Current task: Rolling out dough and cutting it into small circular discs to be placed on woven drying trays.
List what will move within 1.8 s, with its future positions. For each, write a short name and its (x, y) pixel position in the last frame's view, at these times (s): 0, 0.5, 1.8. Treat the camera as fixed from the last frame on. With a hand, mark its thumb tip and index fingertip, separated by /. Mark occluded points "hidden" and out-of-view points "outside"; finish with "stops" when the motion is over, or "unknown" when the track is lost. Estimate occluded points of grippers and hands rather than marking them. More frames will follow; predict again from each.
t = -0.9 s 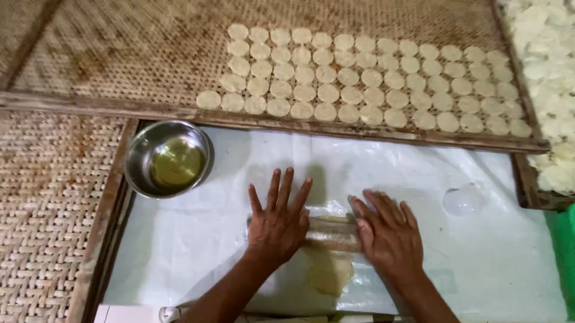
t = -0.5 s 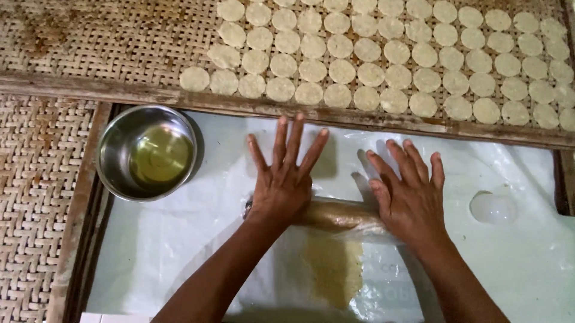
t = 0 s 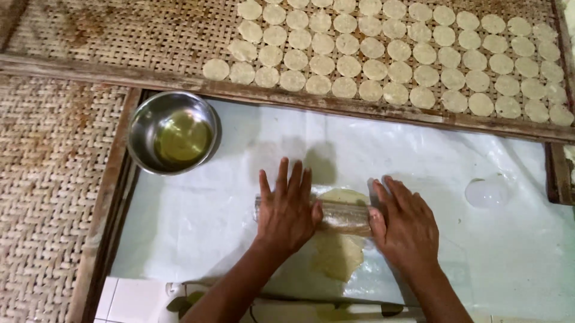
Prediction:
plastic-wrapped wooden rolling pin: (339, 217) (337, 256) (332, 242)
left hand: (320, 203)/(305, 169) (308, 277)/(300, 242) (310, 234)/(310, 196)
right hand: (373, 209)/(379, 181) (370, 272)/(385, 240) (359, 225)/(356, 198)

